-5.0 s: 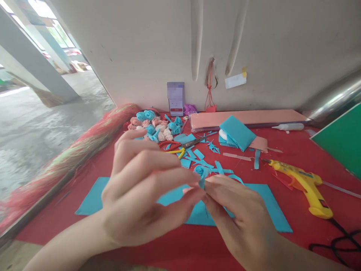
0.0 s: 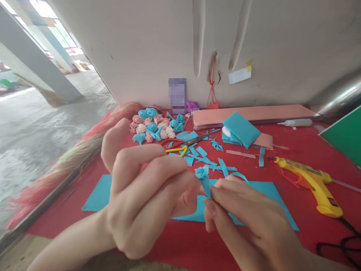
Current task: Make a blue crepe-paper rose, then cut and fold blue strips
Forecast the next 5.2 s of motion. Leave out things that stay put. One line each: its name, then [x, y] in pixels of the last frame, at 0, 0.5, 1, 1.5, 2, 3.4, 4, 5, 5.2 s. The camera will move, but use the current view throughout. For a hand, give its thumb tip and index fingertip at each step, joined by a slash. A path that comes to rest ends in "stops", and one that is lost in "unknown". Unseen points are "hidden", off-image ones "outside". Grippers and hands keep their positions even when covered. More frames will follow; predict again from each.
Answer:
blue crepe-paper rose: [203, 179] [200, 182] [207, 177] [205, 180] [234, 226] [201, 225] [197, 227] [204, 221] [203, 218]
right hand: [215, 197]/[209, 229] [212, 202]/[202, 221] [215, 202]/[206, 225] [197, 194]/[190, 208] [203, 204]/[184, 205] [212, 191]/[196, 197] [231, 200]/[212, 218] unknown

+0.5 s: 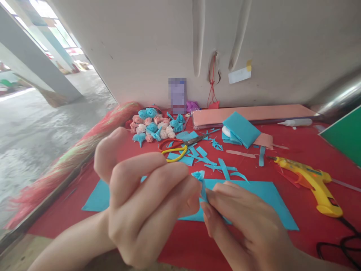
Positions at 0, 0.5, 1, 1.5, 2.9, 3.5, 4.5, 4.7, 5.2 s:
blue crepe-paper rose: [200, 181] [206, 177] [205, 180] [234, 226] [201, 224] [197, 227] [204, 220] [203, 218] [208, 167]
right hand: [211, 202]/[202, 220] [215, 202]/[205, 224] [197, 193]/[189, 207] [203, 204]/[184, 204] [212, 190]/[196, 197] [230, 199]/[212, 218] unknown

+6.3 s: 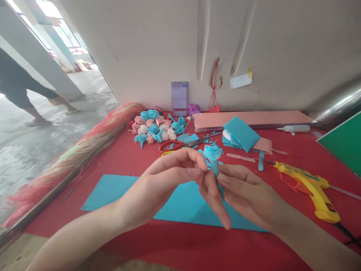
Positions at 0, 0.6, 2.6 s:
blue crepe-paper rose: [213, 157] [212, 168] [209, 178]
left hand: [204, 170]/[205, 176] [217, 176]/[230, 203] unknown
right hand: [214, 177]/[214, 201] [207, 190]/[190, 201] [217, 187]/[208, 179]

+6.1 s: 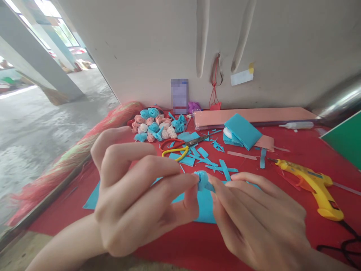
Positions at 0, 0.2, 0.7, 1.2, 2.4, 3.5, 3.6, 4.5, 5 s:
blue crepe-paper rose: [203, 181] [205, 181] [205, 181] [199, 177] [190, 205] [206, 165] [206, 162] [196, 176] [193, 180]
right hand: [215, 192]/[206, 178] [218, 192]/[207, 177] [219, 192]/[206, 176] [217, 186]/[204, 176] [205, 191]/[193, 207] [204, 176]/[189, 200] [211, 172]/[190, 189] [210, 178]/[199, 212] [210, 211]/[187, 228]

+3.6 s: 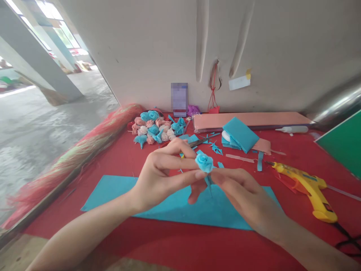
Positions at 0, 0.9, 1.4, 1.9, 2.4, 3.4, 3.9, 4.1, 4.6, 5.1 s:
blue crepe-paper rose: [205, 164] [196, 177] [193, 181] [201, 163] [203, 171] [205, 167] [203, 162] [205, 163] [204, 171] [229, 188]
left hand: [207, 174]/[212, 182] [203, 190]/[213, 192] [204, 199]/[208, 203] [207, 175]/[207, 180] [207, 187]/[214, 195] [208, 182]/[223, 180] [210, 176]/[210, 178] [210, 177]/[213, 178] [215, 189]/[212, 192] [219, 191]/[221, 176]
right hand: [209, 173]/[190, 190] [208, 179]/[198, 211] [209, 210]/[188, 226] [207, 181]/[195, 189] [202, 198]/[187, 216] [204, 189]/[205, 220] [209, 179]/[202, 190] [209, 180]/[202, 191] [204, 189]/[201, 207] [222, 186]/[207, 187]

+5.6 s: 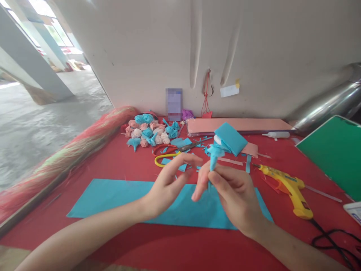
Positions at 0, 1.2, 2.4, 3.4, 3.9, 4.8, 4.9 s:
blue crepe-paper rose: [214, 156] [202, 193] [199, 204] [216, 148] [250, 127] [238, 127] [233, 128]
left hand: [195, 172]/[204, 171] [203, 192]/[201, 200] [206, 208]/[215, 208] [210, 186]/[215, 197] [215, 212]/[217, 229] [150, 166]/[157, 164] [166, 169]/[171, 169]
right hand: [207, 174]/[195, 194] [201, 192]/[193, 196] [202, 195]/[191, 189] [209, 159]/[198, 175] [241, 136]/[231, 144] [234, 133]/[229, 141] [230, 133]/[225, 142]

